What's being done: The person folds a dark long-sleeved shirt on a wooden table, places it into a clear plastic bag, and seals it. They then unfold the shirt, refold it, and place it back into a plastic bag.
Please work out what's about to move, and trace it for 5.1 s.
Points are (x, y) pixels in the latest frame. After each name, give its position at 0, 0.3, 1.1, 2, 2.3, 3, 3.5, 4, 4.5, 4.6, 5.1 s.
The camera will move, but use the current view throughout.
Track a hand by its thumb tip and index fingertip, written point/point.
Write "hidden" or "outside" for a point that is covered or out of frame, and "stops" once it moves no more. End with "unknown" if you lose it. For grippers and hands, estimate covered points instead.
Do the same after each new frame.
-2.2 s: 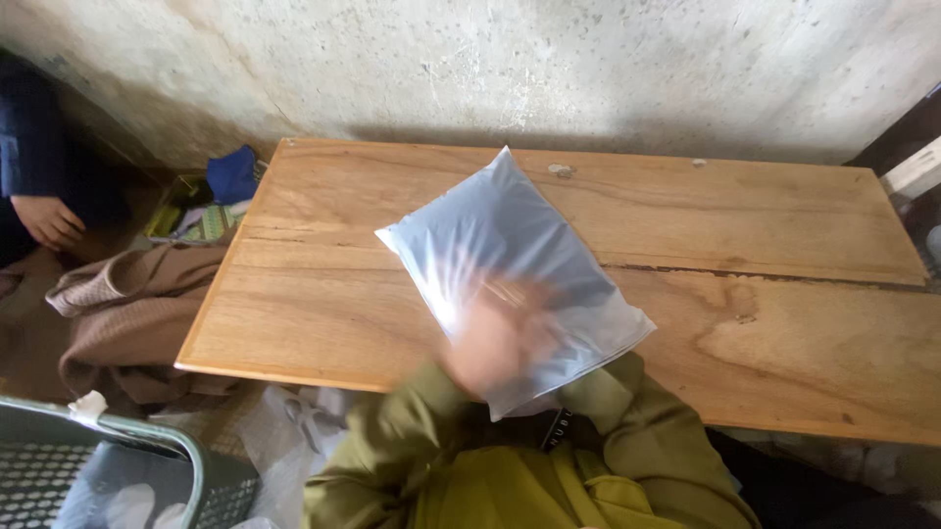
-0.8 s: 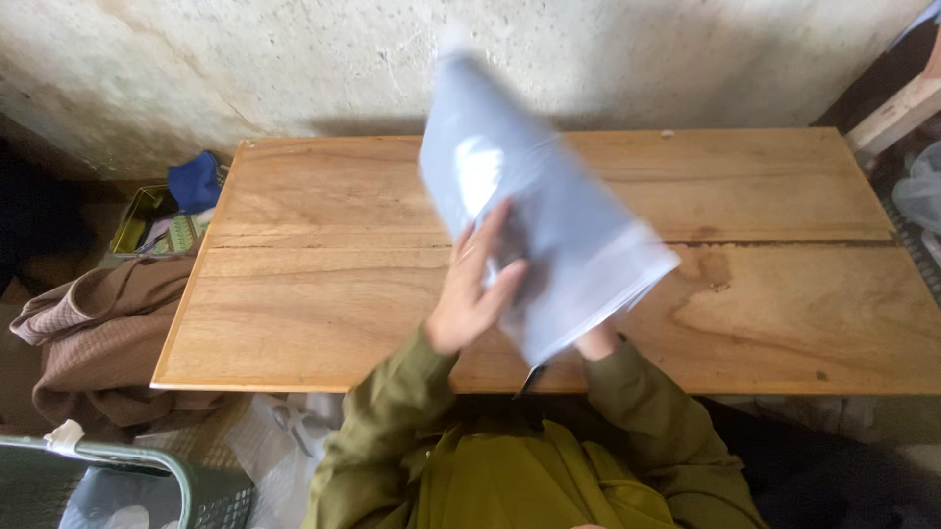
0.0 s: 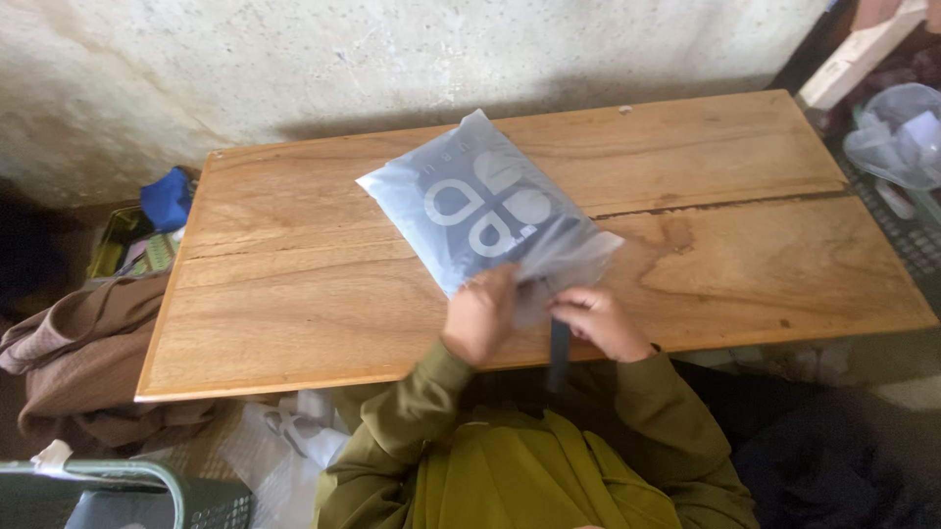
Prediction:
frosted plastic bag with folded dark shirt: (485, 213) (482, 210) (480, 222) (480, 231) (477, 220) (478, 217) (485, 231) (498, 247) (458, 268) (450, 269) (447, 277)
left hand: (511, 287)/(513, 269) (507, 266)/(508, 257) (531, 305)/(536, 269) (491, 275)/(494, 254) (491, 292)/(506, 271) (483, 294)/(484, 282) (514, 351)/(520, 338) (465, 373)/(477, 380) (353, 367)/(362, 369) (331, 379)/(345, 369) (490, 395)/(494, 398)
right hand: (556, 307)/(549, 300) (576, 299)/(564, 281) (543, 257)/(520, 249) (555, 297)/(543, 282) (566, 267)/(549, 254) (577, 240)/(576, 238) (606, 273)/(602, 262) (622, 343)/(607, 338) (540, 384)/(524, 387) (546, 372)/(529, 385) (510, 407)/(507, 420)

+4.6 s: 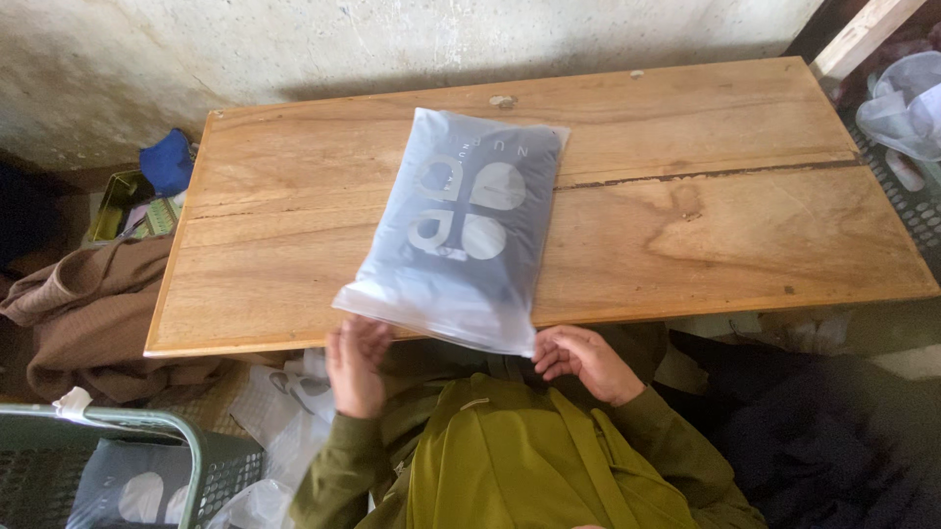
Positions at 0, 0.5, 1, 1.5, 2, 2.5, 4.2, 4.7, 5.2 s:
frosted plastic bag with folded dark shirt: (466, 228) (459, 237) (456, 234) (455, 240) (468, 262) (341, 312) hidden hidden hidden
dark long-sleeved zip shirt: hidden hidden hidden hidden hidden hidden outside (602, 191) (614, 196)
left hand: (346, 327)/(359, 320) (499, 353)/(503, 358) (516, 365)/(520, 367) (501, 358)/(510, 356) (399, 300)/(391, 283) (321, 375)/(297, 340) (402, 246)/(387, 210) (417, 244)/(418, 215) (647, 274)/(669, 229)
right hand: (556, 332)/(538, 345) (520, 363)/(516, 377) (529, 362)/(527, 376) (535, 361)/(536, 379) (607, 319)/(598, 301) (577, 275)/(564, 260) outside (453, 344)/(428, 298) (592, 433)/(585, 419)

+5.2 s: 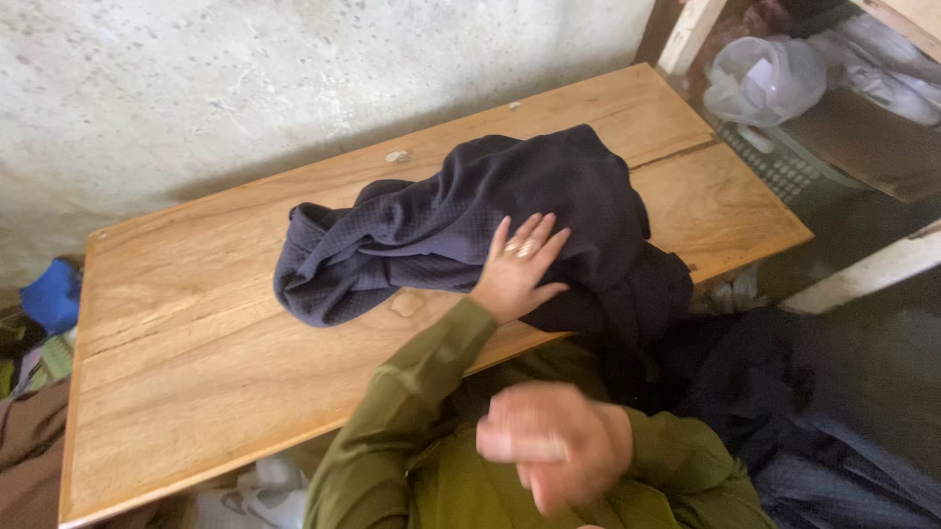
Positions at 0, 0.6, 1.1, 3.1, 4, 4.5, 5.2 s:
dark long-sleeved zip shirt: (493, 228) (391, 290) (375, 302) (383, 244) (396, 278) (390, 281) (383, 297)
left hand: (552, 285)/(557, 238) (270, 252)/(271, 228) (261, 320)/(264, 298) (150, 151)/(124, 150) (379, 211)/(341, 205) (339, 195)/(331, 178) (253, 321)/(237, 328)
right hand: (524, 492)/(512, 481) (533, 306)/(536, 265) (500, 276)/(488, 249) (538, 20)/(540, 3) (405, 224)/(401, 214) (375, 216)/(383, 210) (614, 279)/(640, 249)

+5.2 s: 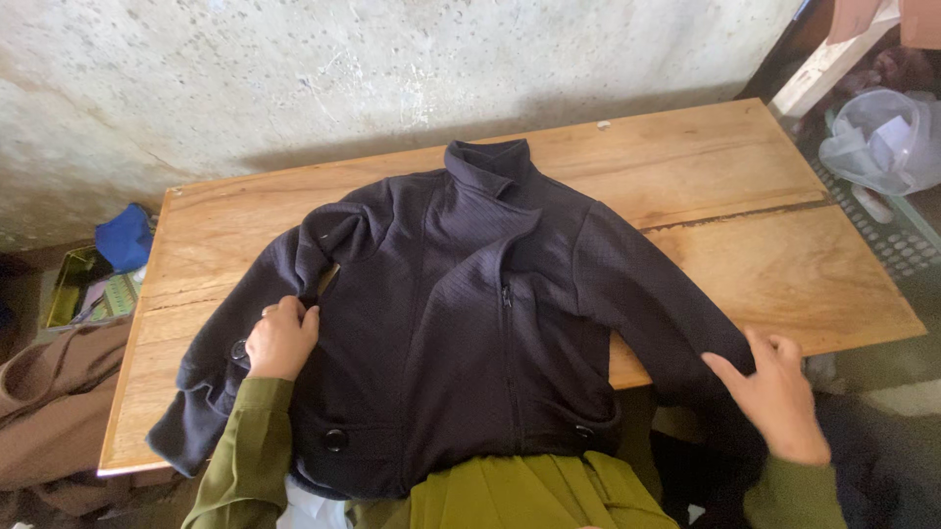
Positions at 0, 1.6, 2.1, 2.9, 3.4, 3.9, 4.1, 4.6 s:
dark long-sleeved zip shirt: (456, 320) (436, 252) (693, 145) (576, 248) (588, 268) (581, 265) (591, 263) (572, 270)
left hand: (318, 306)/(301, 309) outside outside (494, 250)/(471, 215) (523, 260)/(536, 234) (517, 200)/(509, 209) (553, 285)/(544, 254) (491, 273)/(490, 249)

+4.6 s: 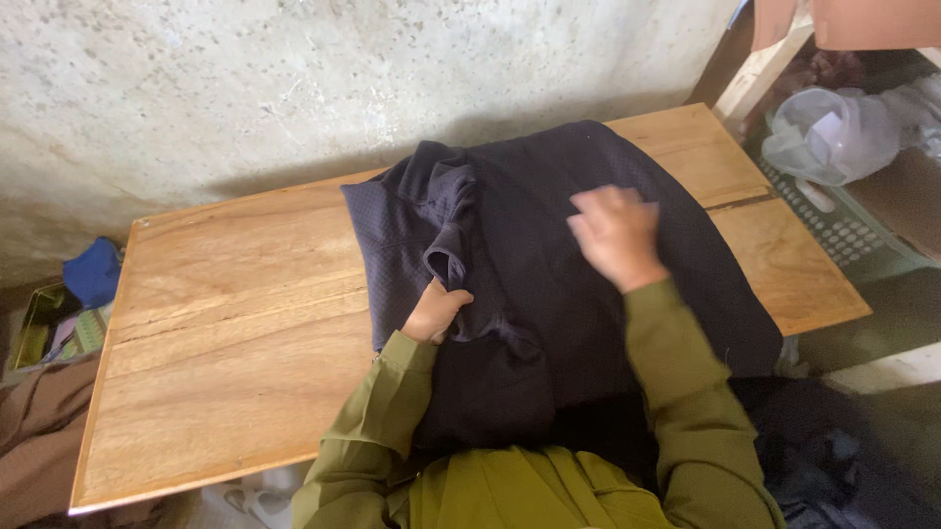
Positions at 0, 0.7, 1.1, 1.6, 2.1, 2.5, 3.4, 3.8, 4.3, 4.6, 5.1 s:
dark long-sleeved zip shirt: (547, 287) (486, 277) (486, 282) (462, 312) (450, 313) (451, 312) (462, 310) (468, 307) (459, 311) (466, 309) (475, 304)
left hand: (470, 293)/(468, 269) (356, 400)/(345, 384) (292, 359)/(282, 348) (267, 347)/(229, 324) (262, 346)/(222, 323) (266, 342)/(226, 321) (182, 330)/(172, 344) (212, 337)/(194, 327) (161, 344)/(155, 331) (287, 296)/(268, 280) (289, 300)/(267, 281)
right hand: (574, 226)/(580, 209) (656, 222)/(679, 199) (659, 234)/(683, 211) (717, 230)/(733, 233) (613, 265)/(607, 260) (729, 165)/(744, 164) (658, 219)/(672, 190) (657, 219)/(670, 190) (652, 214)/(670, 198) (582, 186)/(601, 192) (626, 98)/(651, 64)

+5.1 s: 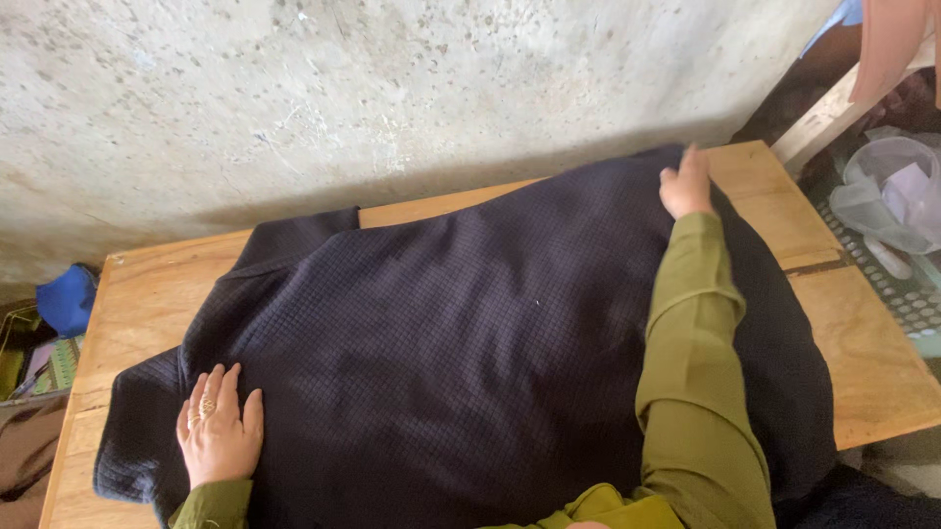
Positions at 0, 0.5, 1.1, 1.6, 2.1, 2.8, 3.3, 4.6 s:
dark long-sleeved zip shirt: (478, 360) (469, 342) (461, 354) (462, 361) (480, 390) (475, 361) (472, 375) (485, 423)
left hand: (257, 391)/(233, 366) (262, 388)/(239, 369) (266, 438)/(216, 412) (252, 442)/(200, 422) (249, 452)/(199, 431) (192, 271)/(183, 264) (254, 351)/(215, 312) outside
right hand: (666, 153)/(699, 115) (862, 331)/(858, 328) (818, 461)/(835, 452) (878, 466)/(873, 460) (735, 336)/(763, 304) (546, 316)/(540, 309) (734, 298)/(721, 302) outside

